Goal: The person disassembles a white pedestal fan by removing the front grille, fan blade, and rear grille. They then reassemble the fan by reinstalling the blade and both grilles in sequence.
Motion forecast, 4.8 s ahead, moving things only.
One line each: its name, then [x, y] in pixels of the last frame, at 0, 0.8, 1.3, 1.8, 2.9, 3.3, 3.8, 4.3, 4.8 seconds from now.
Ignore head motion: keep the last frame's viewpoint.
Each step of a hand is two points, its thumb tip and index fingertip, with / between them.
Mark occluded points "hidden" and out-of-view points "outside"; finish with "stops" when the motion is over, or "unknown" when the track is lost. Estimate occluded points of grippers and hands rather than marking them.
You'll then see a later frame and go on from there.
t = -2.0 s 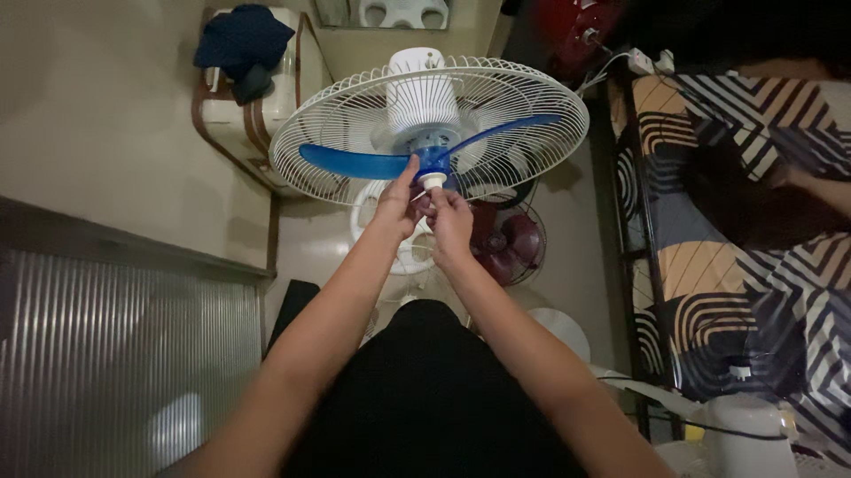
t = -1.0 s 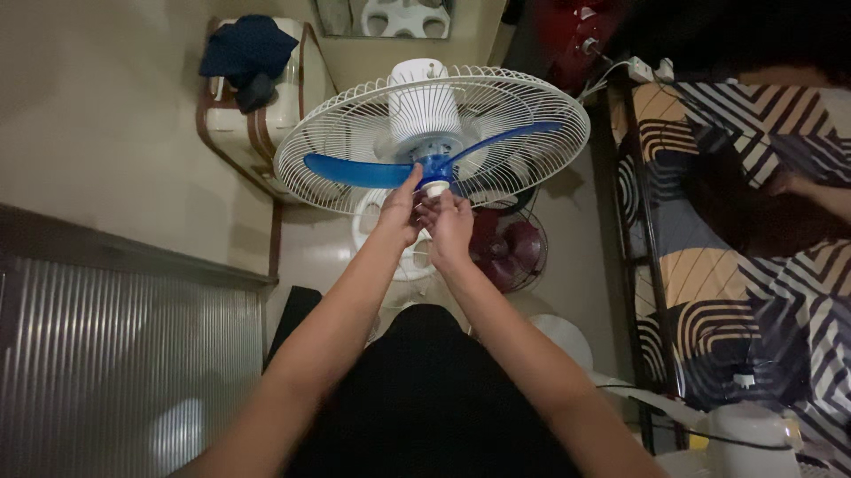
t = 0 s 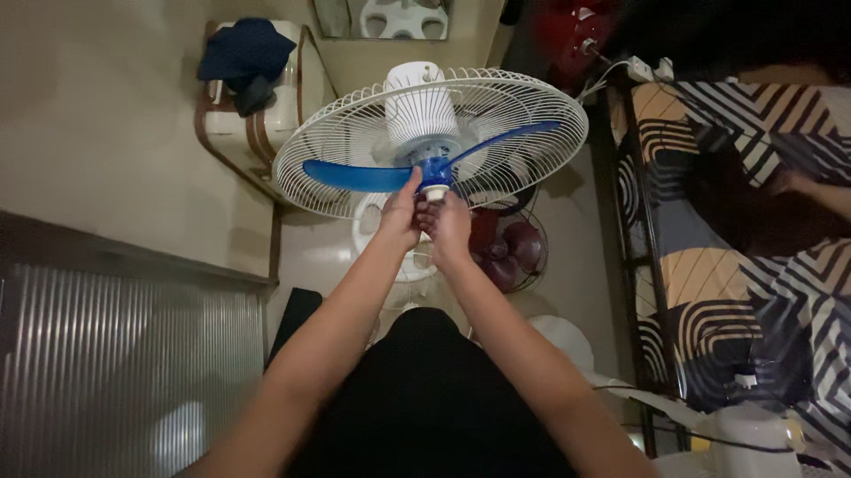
left hand: [416, 167]/[427, 189] [415, 165]/[426, 180] [417, 165]/[427, 186] [419, 166]/[428, 177] [430, 169]/[422, 164] [445, 167]/[432, 144] [394, 173]/[396, 183] [387, 161]/[381, 161] [402, 155]/[390, 154]
right hand: [450, 192]/[428, 198] [446, 192]/[431, 193] [448, 189]/[429, 192] [448, 187]/[422, 193] [443, 184]/[427, 191] [439, 185]/[414, 185] [432, 181]/[416, 197] [437, 178]/[421, 193] [429, 180]/[421, 197]

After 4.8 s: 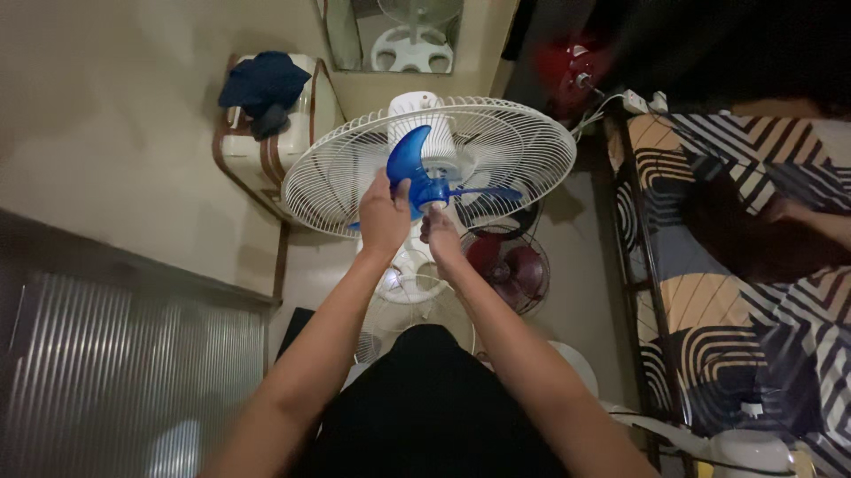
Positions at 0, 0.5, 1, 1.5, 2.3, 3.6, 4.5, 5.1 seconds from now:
blue fan blade: [429, 191] [432, 198] [434, 198] [438, 197] [439, 193] [435, 213] stops
white blade cap nut: [433, 207] hidden hidden hidden hidden [440, 213] [432, 243] [432, 243]
left hand: [407, 180]/[395, 180] [411, 189]/[402, 171] [414, 188]/[406, 173] [437, 189]/[434, 178] [439, 195]/[429, 175] [449, 122]/[437, 107] [368, 328]/[391, 334] [388, 408]/[409, 410]
right hand: [432, 205]/[424, 221] [415, 219]/[428, 222] [417, 222]/[419, 229] [416, 216]/[414, 222] [423, 224]/[422, 227] [435, 214]/[431, 226] [476, 326]/[455, 328] [480, 391]/[465, 400]

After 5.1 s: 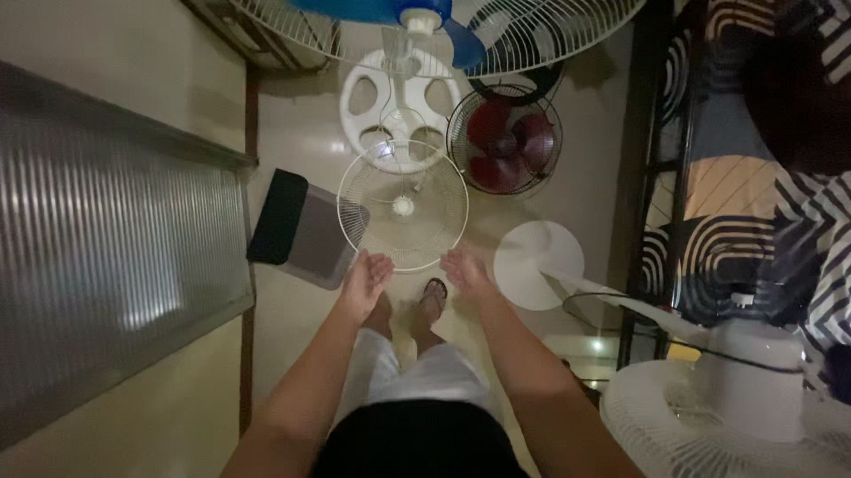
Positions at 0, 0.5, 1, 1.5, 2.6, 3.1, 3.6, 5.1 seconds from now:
white front fan grille: [403, 206] [403, 206] [403, 206] [410, 197] [394, 226] [372, 97] [372, 6] [445, 54]
fan power cord: [402, 159] [402, 159] [402, 159] [413, 157] [210, 86] outside outside hidden
left hand: [363, 251]/[386, 255] [366, 238]/[384, 243] [378, 222]/[377, 221] [406, 274]/[409, 265] [404, 198]/[413, 196] [375, 100]/[379, 93] [376, 69]/[373, 72] outside/[301, 6]
right hand: [461, 242]/[445, 251] [434, 233]/[431, 244] [426, 177]/[435, 171] [425, 158]/[426, 155] outside outside outside [527, 146]/[501, 144]

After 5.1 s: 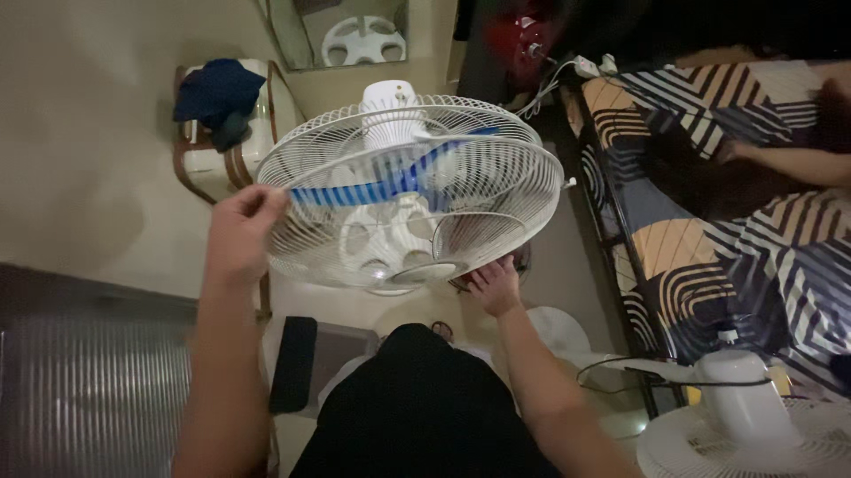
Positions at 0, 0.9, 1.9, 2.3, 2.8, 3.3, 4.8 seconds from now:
white front fan grille: [415, 216] [433, 224] [417, 254] [403, 217] [395, 197] [392, 191] [391, 201]
left hand: [281, 194]/[289, 202] [311, 195]/[314, 210] [353, 226]/[346, 207] [312, 167]/[314, 169] [305, 130]/[294, 138] [301, 136]/[290, 144] [299, 162]/[292, 167]
right hand: [508, 255]/[484, 257] [535, 259]/[519, 244] [502, 218]/[501, 224] [517, 151]/[515, 155] [503, 126]/[508, 130] [498, 130]/[504, 135] [493, 155]/[505, 149]

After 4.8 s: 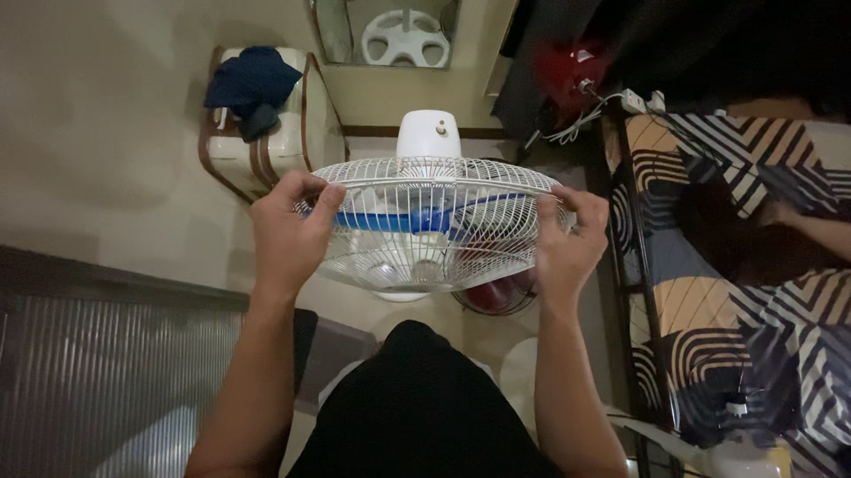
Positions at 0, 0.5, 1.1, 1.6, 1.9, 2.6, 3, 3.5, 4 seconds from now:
left hand: [338, 187]/[329, 190] [309, 196]/[314, 188] [323, 203]/[313, 197] [253, 229]/[263, 219] [262, 237]/[287, 219] [260, 234]/[282, 224] [264, 229]/[283, 218] [265, 220]/[281, 214] [270, 216]/[280, 219]
right hand: [541, 198]/[554, 192] [545, 194]/[555, 191] [552, 190]/[558, 188] [609, 225]/[602, 210] [580, 231]/[568, 218] [593, 232]/[578, 231] [593, 228]/[586, 221] stops

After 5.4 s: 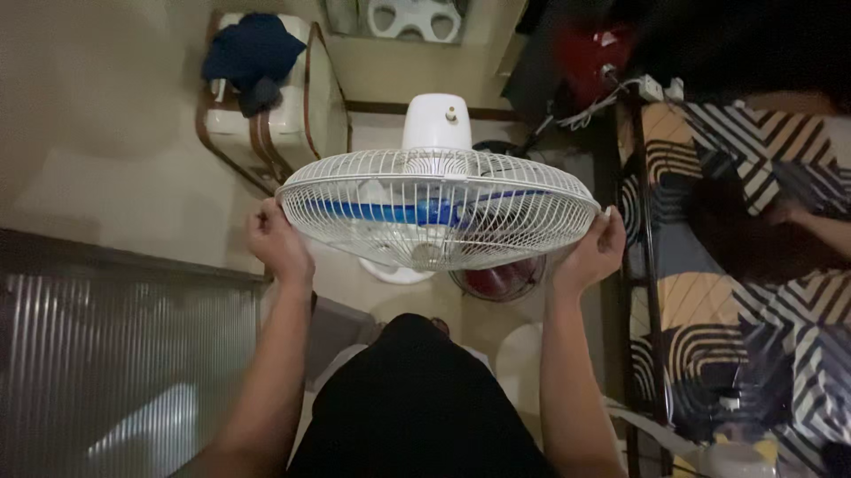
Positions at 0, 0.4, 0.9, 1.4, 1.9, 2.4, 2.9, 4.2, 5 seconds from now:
white front fan grille: [437, 223] [437, 225] [433, 225] [433, 230] [428, 237] [446, 227] [444, 226] [449, 238] [442, 233]
left hand: [271, 203]/[280, 206] [265, 201]/[283, 220] [268, 205]/[276, 201] [268, 211]/[281, 207] [259, 214]/[255, 197] [501, 228]/[500, 179] [498, 235]/[496, 189] [311, 232]/[321, 229] [300, 217]/[318, 208]
right hand: [603, 218]/[606, 206] [600, 219]/[605, 210] [599, 225]/[604, 211] [596, 225]/[595, 215] [538, 234]/[520, 217] unknown

